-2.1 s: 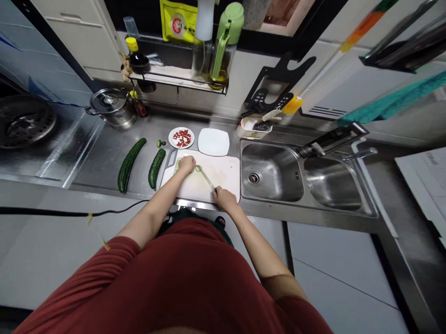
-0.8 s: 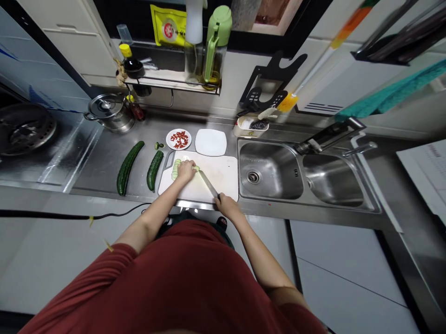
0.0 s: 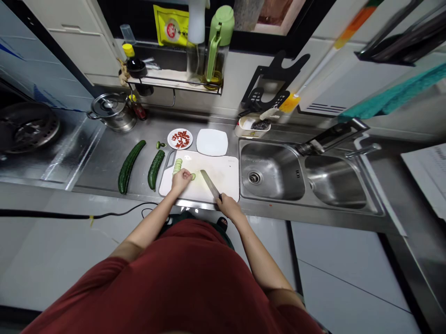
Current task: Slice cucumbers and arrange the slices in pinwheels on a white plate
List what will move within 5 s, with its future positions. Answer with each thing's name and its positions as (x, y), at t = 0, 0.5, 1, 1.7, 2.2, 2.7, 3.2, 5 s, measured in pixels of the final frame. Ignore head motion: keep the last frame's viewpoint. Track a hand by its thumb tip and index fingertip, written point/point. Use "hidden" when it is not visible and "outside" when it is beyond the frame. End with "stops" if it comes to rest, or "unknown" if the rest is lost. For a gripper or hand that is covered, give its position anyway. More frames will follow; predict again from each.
cleaver with black handle: (211, 186) (211, 186) (212, 186) (241, 183) (237, 179) stops
thin cucumber slice: (192, 176) (176, 179) stops
left hand: (192, 176)/(190, 176) (176, 180)/(175, 179) (174, 180)/(172, 174) (184, 178)/(183, 174) (195, 162)/(192, 157) (198, 153)/(195, 148) (198, 153)/(197, 149) (197, 148)/(198, 146)
right hand: (216, 198)/(220, 200) (216, 198)/(220, 200) (216, 197)/(219, 201) (239, 186)/(238, 192) (236, 183)/(236, 190) (235, 186)/(239, 186) (234, 186)/(241, 187) (228, 150)/(227, 151)

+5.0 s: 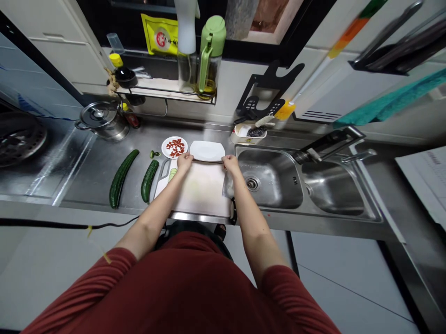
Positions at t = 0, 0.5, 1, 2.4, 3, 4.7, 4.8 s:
white square plate: (207, 151) (203, 166) (199, 182) stops
thin cucumber slice: (170, 188) (170, 188) (170, 188) (170, 188) (169, 191) (195, 181) (199, 182)
left hand: (192, 157)/(193, 155) (186, 174)/(186, 170) (184, 192)/(182, 187) (177, 194)/(173, 189) (171, 194)/(167, 188) (195, 180)/(182, 162) (199, 183)/(186, 162)
right hand: (223, 159)/(222, 160) (221, 174)/(222, 175) (216, 192)/(218, 192) (214, 196)/(214, 196) (214, 196)/(214, 195) (211, 186)/(209, 182) (207, 183)/(204, 178)

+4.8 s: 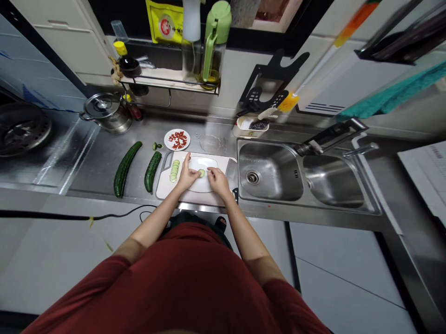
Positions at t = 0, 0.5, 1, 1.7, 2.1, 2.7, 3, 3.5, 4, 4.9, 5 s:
left hand: (201, 173)/(189, 153) (202, 173)/(191, 153) (197, 165)/(197, 165) (202, 168)/(200, 166) (199, 165)/(199, 162) (200, 162)/(198, 159) stops
right hand: (209, 173)/(207, 169) (203, 172)/(200, 172) (205, 167)/(203, 168) (204, 167)/(202, 169) stops

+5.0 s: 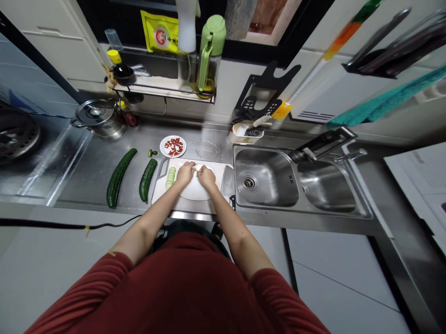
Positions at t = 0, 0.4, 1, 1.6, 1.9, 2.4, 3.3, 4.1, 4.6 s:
left hand: (194, 169)/(196, 165) (194, 169)/(196, 165) (194, 169)/(196, 164) (195, 169)/(196, 165) (194, 169)/(196, 164) (191, 173)/(192, 169) (171, 187)/(168, 183) (169, 187)/(165, 187) (168, 187)/(166, 186)
right hand: (200, 171)/(201, 172) (199, 171)/(200, 171) (199, 174)/(197, 171) (198, 175)/(197, 172) (198, 174)/(198, 172) (199, 177)/(198, 174) (195, 185)/(194, 181) stops

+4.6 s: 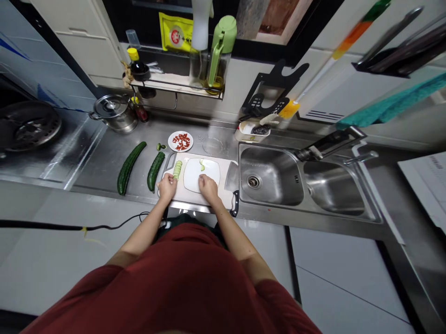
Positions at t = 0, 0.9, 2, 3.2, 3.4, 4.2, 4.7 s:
thin cucumber slice: (175, 177) (187, 171) (200, 166) (198, 162) stops
left hand: (175, 179)/(173, 178) (187, 172)/(182, 170) (196, 166)/(198, 170) (199, 166)/(195, 158) stops
right hand: (201, 179)/(199, 176) (201, 173)/(200, 170) (203, 162)/(201, 163) stops

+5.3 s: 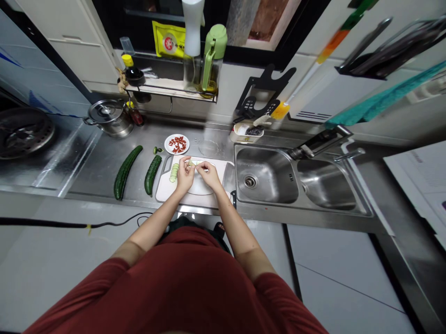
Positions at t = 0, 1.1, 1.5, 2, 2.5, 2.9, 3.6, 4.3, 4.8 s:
left hand: (196, 166)/(191, 158) (195, 167)/(195, 165) (193, 168)/(195, 165) (194, 167)/(195, 164) (195, 167)/(196, 167) (197, 170)/(201, 167) (195, 171)/(200, 167) stops
right hand: (198, 167)/(197, 168) (202, 165)/(203, 166) (203, 165)/(202, 166) (202, 165)/(203, 165) (202, 165)/(205, 163) (205, 166)/(207, 165) (206, 166)/(207, 165) (207, 166)/(208, 165) (203, 170)/(205, 169)

